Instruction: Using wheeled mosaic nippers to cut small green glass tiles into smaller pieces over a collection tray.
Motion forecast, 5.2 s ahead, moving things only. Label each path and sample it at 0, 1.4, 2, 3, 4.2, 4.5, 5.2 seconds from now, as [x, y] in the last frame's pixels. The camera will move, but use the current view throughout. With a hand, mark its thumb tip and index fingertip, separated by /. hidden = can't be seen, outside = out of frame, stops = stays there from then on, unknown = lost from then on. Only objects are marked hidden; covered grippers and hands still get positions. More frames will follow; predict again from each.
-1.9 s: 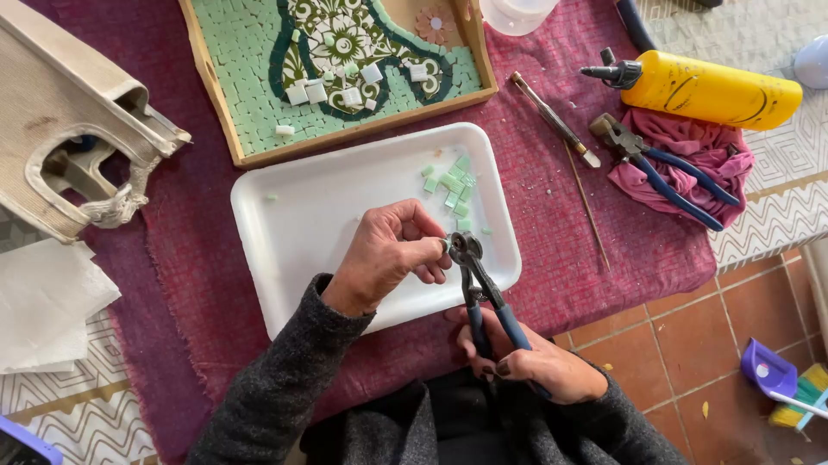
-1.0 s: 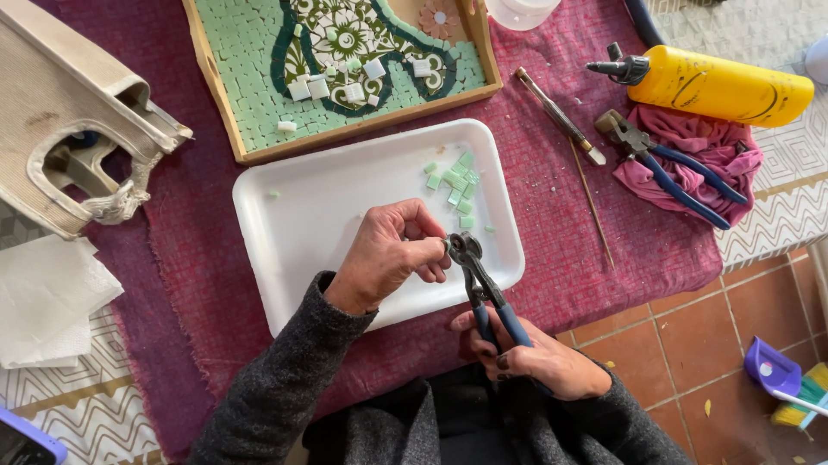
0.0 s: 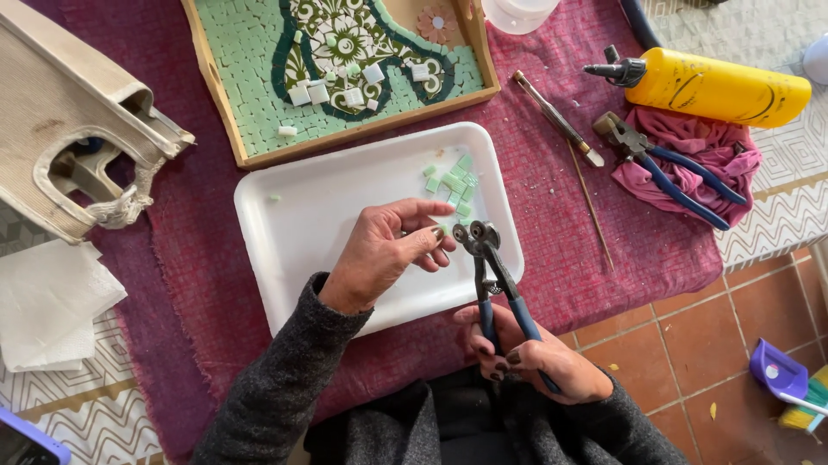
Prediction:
wheeled mosaic nippers with blue handles: [493, 283] [482, 292] [481, 294] [478, 294] [478, 292] [476, 293] [482, 286]
small green glass tile: [442, 230] [448, 243] [449, 248] [447, 248] [449, 241] stops
left hand: [435, 239]/[453, 212] [441, 259]/[438, 242] [441, 264]/[437, 248] [440, 261]/[436, 248] [440, 253]/[440, 241] [440, 254]/[439, 242] [442, 248]/[449, 213]
right hand: [517, 360]/[462, 318] [515, 371]/[449, 325] [516, 375]/[451, 335] [504, 372]/[456, 345] [501, 374]/[440, 327] [500, 374]/[440, 330] [506, 368]/[450, 329]

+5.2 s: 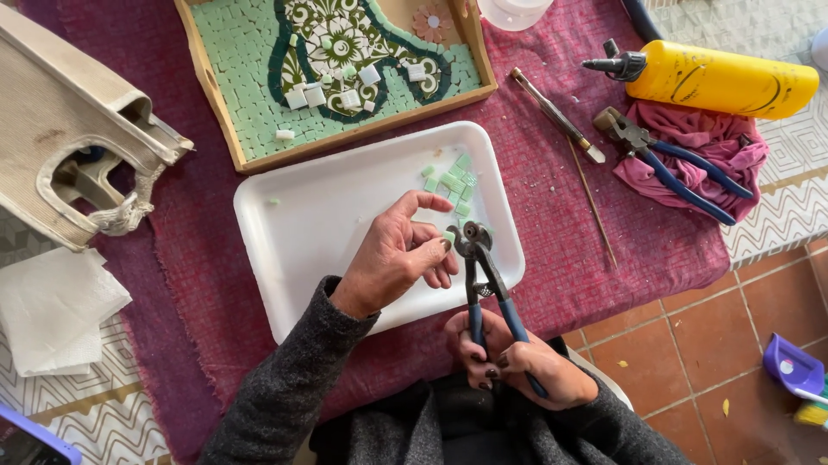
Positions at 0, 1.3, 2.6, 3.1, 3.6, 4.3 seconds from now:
small green glass tile: [449, 236] [450, 242] [447, 246] stops
left hand: [442, 248]/[449, 213] [439, 247]/[449, 237] [435, 250]/[440, 242] stops
right hand: [509, 368]/[452, 329] [516, 371]/[457, 331] [517, 369]/[454, 333] [525, 371]/[457, 332] [531, 375]/[456, 329] [522, 369]/[460, 339]

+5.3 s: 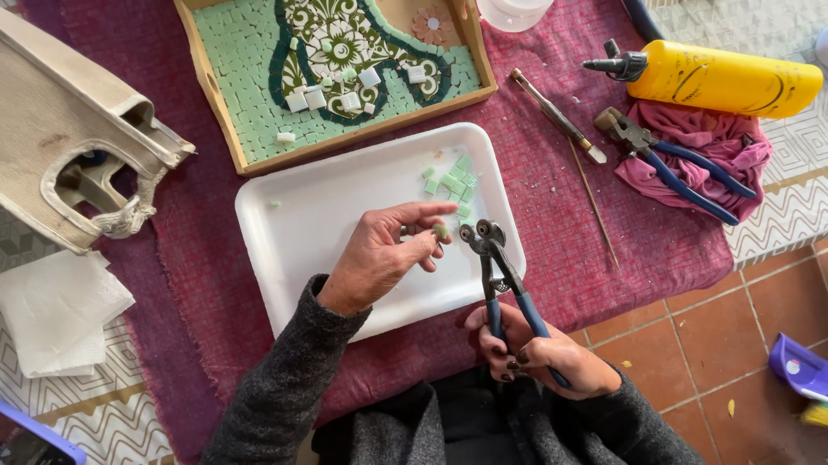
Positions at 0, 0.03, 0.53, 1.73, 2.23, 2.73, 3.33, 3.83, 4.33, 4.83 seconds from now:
wheeled mosaic nippers with blue handles: [499, 282] [499, 282] [499, 281] [480, 289] [483, 289] [483, 292] [480, 291] [480, 291] [486, 283] [496, 284]
small green glass tile: [440, 230] [441, 229] [438, 232] [446, 241] [446, 242] [449, 245] [448, 243] [447, 241] [445, 232] [443, 235]
left hand: [434, 245]/[455, 216] [433, 243]/[458, 222] [433, 245]/[438, 230] [446, 260]/[439, 244] [446, 261]/[440, 246] [447, 264]/[441, 247] [447, 262]/[441, 244] [444, 257]/[441, 243] [442, 249]/[440, 229] [447, 244]/[447, 235]
right hand: [530, 365]/[472, 327] [531, 364]/[472, 326] [530, 361]/[473, 326] [516, 369]/[456, 330] [516, 363]/[465, 339] [515, 372]/[450, 325] [513, 371]/[450, 327] [505, 367]/[457, 337] [517, 363]/[462, 333] [525, 366]/[471, 329]

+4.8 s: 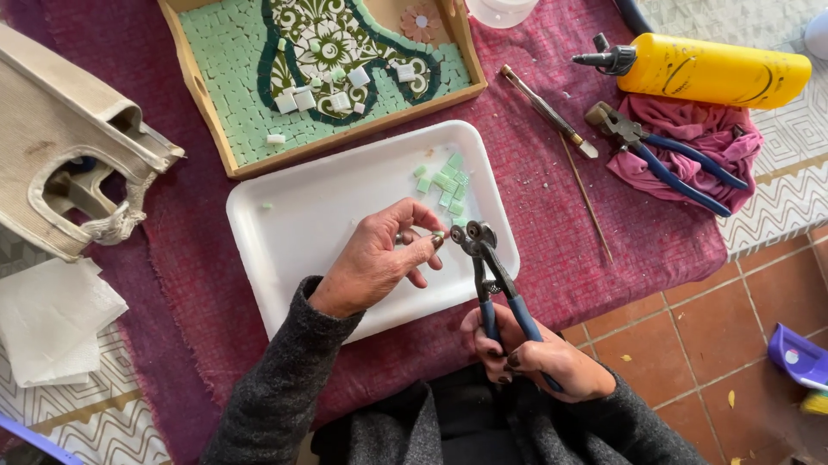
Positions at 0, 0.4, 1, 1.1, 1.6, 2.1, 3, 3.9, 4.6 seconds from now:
wheeled mosaic nippers with blue handles: [492, 284] [484, 290] [483, 292] [483, 293] [483, 293] [481, 289] [487, 286] [579, 269] [602, 269]
small green glass tile: [437, 236] [443, 236] [448, 243] [449, 243] [448, 243] [450, 241] [433, 238] [414, 223] hidden
left hand: [442, 245]/[441, 236] [440, 248]/[446, 231] [438, 251]/[450, 232] [440, 251]/[451, 231] [441, 253]/[451, 233] [437, 253]/[451, 234] [430, 245]/[433, 234] [398, 213]/[406, 209] [445, 202]/[439, 193]
right hand: [522, 366]/[468, 330] [518, 370]/[460, 334] [518, 372]/[453, 330] [517, 371]/[453, 330] [515, 372]/[454, 330] [511, 373]/[452, 332] [518, 368]/[457, 329] [580, 369]/[521, 303] [584, 360]/[536, 307]

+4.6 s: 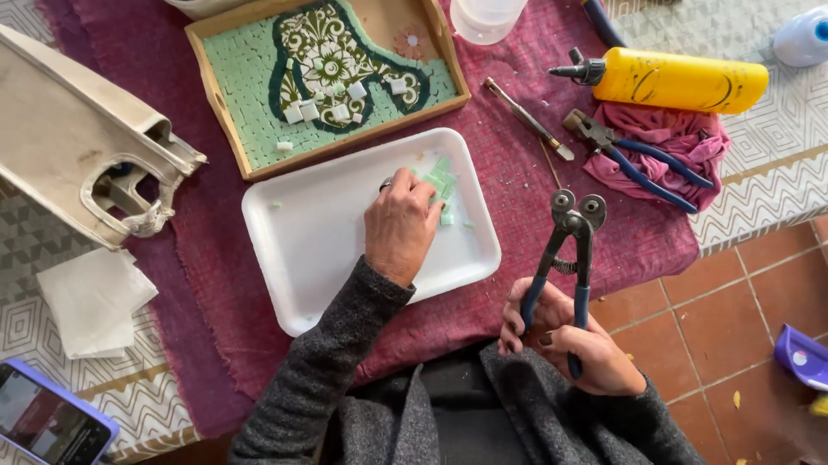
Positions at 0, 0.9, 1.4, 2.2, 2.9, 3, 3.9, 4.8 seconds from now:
wheeled mosaic nippers with blue handles: [565, 260] [533, 252] [524, 256] [498, 272] [475, 279] [474, 279] [472, 279] [483, 275]
left hand: [434, 205]/[428, 197] [446, 209]/[434, 206] [423, 192]/[435, 187] [444, 226]/[444, 212] [441, 239]/[409, 189] [441, 240]/[410, 192] [441, 244]/[417, 200] [433, 236]/[430, 208]
right hand: [550, 342]/[509, 295] [540, 337]/[494, 288] [531, 336]/[488, 291] [513, 350]/[470, 313] [490, 353]/[447, 314] [490, 351]/[446, 311] [488, 352]/[457, 327] [505, 350]/[471, 323]

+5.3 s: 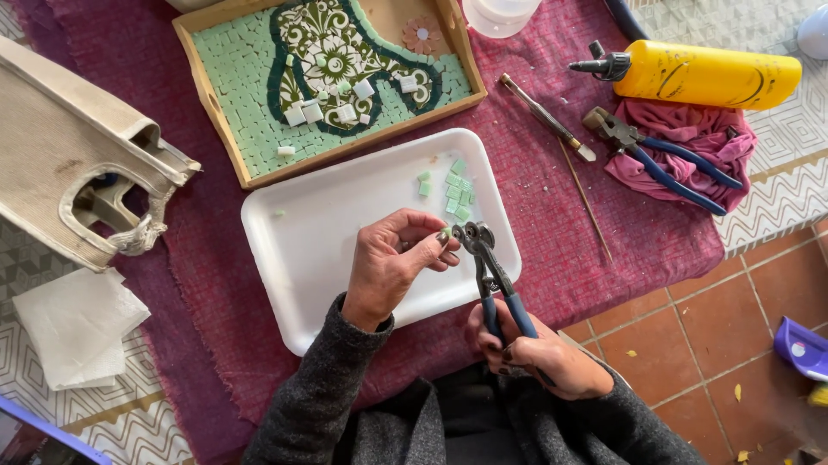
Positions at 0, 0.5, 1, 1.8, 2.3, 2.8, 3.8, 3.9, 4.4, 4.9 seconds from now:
wheeled mosaic nippers with blue handles: [493, 282] [482, 288] stops
left hand: [440, 247]/[443, 230] [443, 252]/[440, 242] stops
right hand: [514, 353]/[475, 332] [514, 366]/[458, 324] [514, 366]/[453, 326] [512, 364]/[462, 335] [513, 370]/[453, 323] stops

